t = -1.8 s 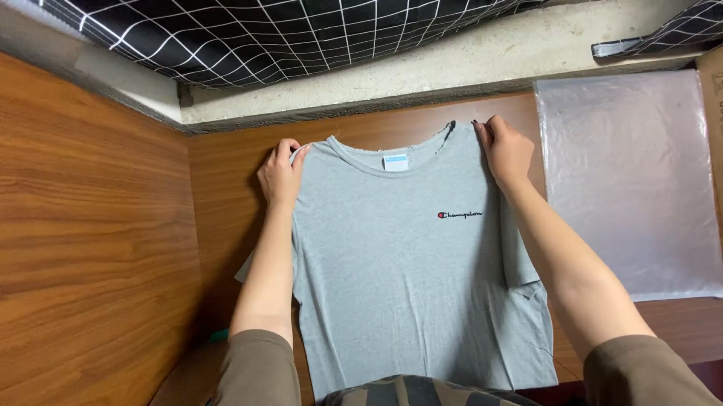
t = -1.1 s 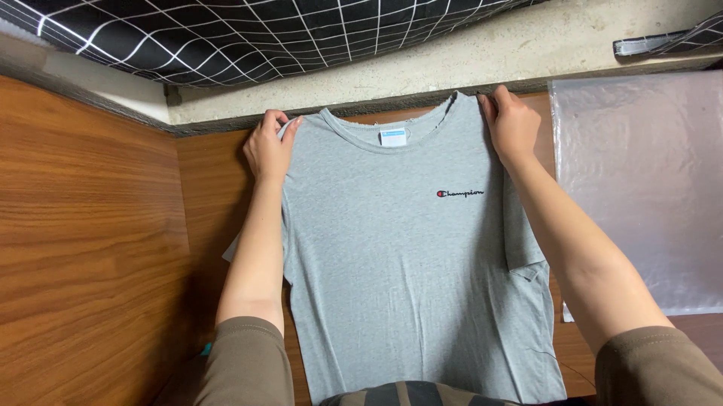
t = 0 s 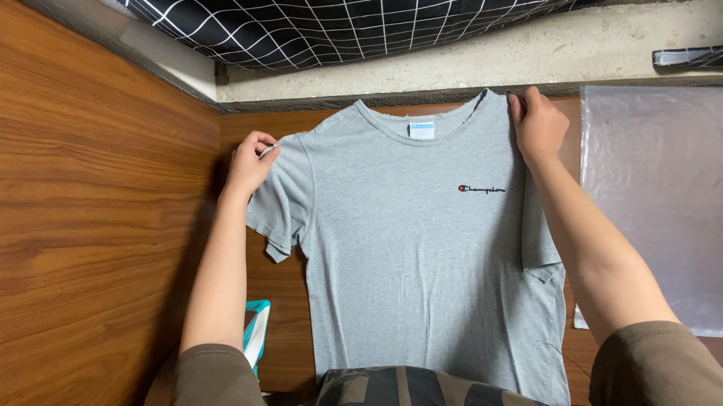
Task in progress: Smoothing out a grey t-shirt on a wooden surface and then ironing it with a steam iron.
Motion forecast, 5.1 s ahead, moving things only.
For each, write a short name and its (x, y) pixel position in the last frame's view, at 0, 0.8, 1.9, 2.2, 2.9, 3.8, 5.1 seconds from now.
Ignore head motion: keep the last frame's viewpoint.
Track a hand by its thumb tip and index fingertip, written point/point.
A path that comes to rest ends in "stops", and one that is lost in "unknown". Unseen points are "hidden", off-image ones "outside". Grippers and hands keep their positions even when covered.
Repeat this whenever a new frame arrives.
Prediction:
grey Champion t-shirt: (427, 246) (430, 243) (425, 238) (419, 240) (417, 239) (414, 238) (423, 239)
left hand: (277, 151)/(273, 143) (255, 194)/(242, 182) (358, 145)/(342, 112) (359, 142)/(341, 108) (356, 146)/(340, 113) (357, 144)/(339, 110) (301, 149)/(285, 128)
right hand: (512, 95)/(525, 104) (513, 95)/(528, 103) (518, 95)/(533, 98) (567, 101)/(580, 104) (587, 216)/(604, 216) (664, 187)/(672, 196) (502, 142)/(522, 113)

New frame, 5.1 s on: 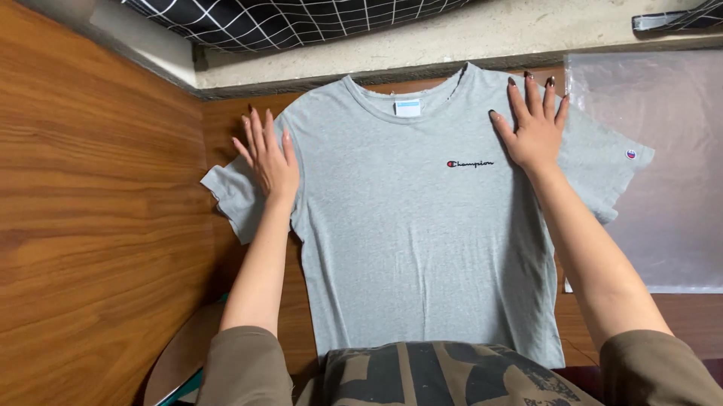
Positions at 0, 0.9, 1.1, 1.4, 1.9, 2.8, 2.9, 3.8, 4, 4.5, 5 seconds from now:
left hand: (287, 132)/(269, 112) (248, 182)/(233, 171) (252, 176)/(225, 167) (298, 221)/(280, 213) (322, 301)/(308, 303) (292, 322)/(290, 323) (292, 322)/(288, 323) (336, 251)/(317, 230) (331, 247)/(314, 235) (342, 210)/(319, 186) (310, 169)/(289, 153)
right hand: (491, 115)/(509, 85) (497, 114)/(514, 86) (501, 116)/(517, 86) (553, 185)/(557, 172) (558, 294)/(573, 300) (557, 308)/(569, 316) (565, 308)/(575, 316) (504, 254)/(523, 226) (514, 242)/(534, 225) (507, 205)/(518, 177) (529, 169)/(549, 144)

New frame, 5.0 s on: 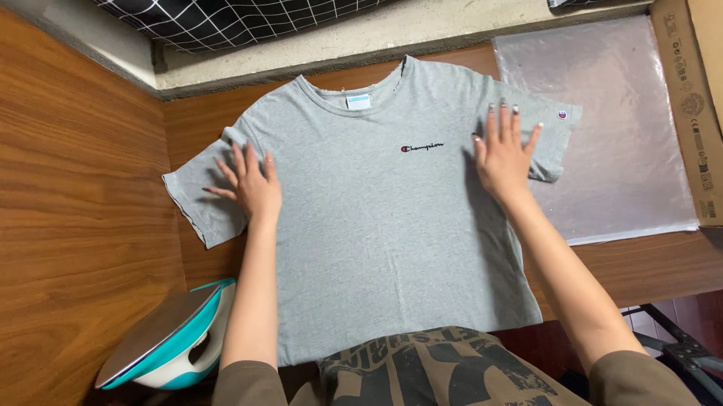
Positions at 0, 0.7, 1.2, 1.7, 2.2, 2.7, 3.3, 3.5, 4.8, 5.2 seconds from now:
left hand: (270, 155)/(249, 143) (278, 139)/(253, 117) (351, 151)/(332, 124) (349, 190)/(327, 164) (308, 274)/(282, 255) (342, 304)/(323, 280) (311, 326)/(290, 302) stops
right hand: (475, 136)/(489, 112) (445, 110)/(455, 82) (397, 148)/(399, 119) (426, 178)/(435, 149) (485, 239)/(498, 215) (430, 288)/(437, 261) (523, 288)/(529, 280) (525, 263)/(534, 261) (534, 266)/(541, 265) (520, 282)/(531, 284)

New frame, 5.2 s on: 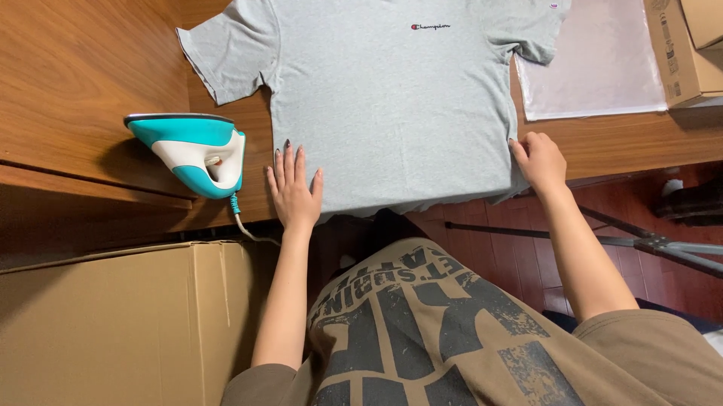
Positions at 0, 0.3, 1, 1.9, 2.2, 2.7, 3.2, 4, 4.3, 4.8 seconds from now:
right hand: (512, 142)/(521, 147) (513, 139)/(521, 148) (527, 127)/(522, 140) (524, 137)/(529, 144) (524, 147)/(528, 150) (517, 172)/(520, 164) (521, 177)/(528, 163) (524, 150)/(521, 154) stops

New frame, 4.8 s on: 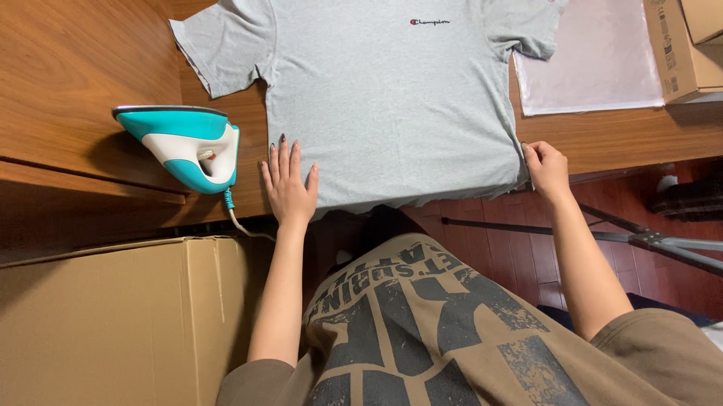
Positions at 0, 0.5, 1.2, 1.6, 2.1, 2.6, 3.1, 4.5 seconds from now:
left hand: (315, 165)/(297, 144) (316, 165)/(296, 143) (315, 167)/(297, 143) (307, 146)/(293, 126) (304, 130)/(288, 109) (307, 92)/(292, 73) (305, 93)/(285, 70) (212, 152)/(195, 157)
right hand: (525, 146)/(522, 148) (535, 140)/(535, 144) (526, 147)/(535, 151) (523, 102)/(529, 105) (512, 92)/(522, 100) (470, 74)/(482, 54) (472, 75)/(490, 53) (472, 137)/(489, 116)

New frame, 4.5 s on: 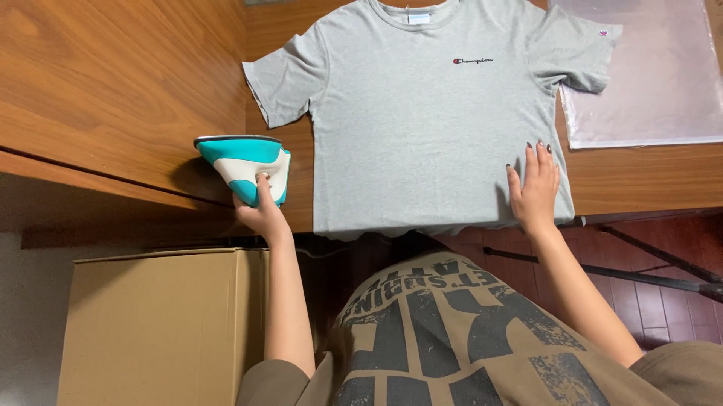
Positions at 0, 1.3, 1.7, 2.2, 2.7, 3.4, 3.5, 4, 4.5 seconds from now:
teal and white steam iron: (247, 167) (439, 185) (354, 202) (314, 196) (425, 196) (305, 215) (297, 216) (384, 155) (408, 135)
left hand: (264, 174)/(250, 178) (471, 164)/(457, 176) (360, 179)/(356, 191) (334, 171)/(322, 184) (451, 174)/(432, 181) (299, 192)/(300, 205) (299, 190)/(298, 204) (409, 140)/(398, 154) (419, 111)/(413, 127)
right hand: (508, 168)/(528, 148) (503, 169)/(513, 149) (501, 170)/(511, 149) (501, 170)/(511, 149) (503, 170)/(512, 149) (500, 169)/(510, 149) (500, 169)/(510, 149) (505, 158)/(518, 134) (491, 120)/(500, 97)

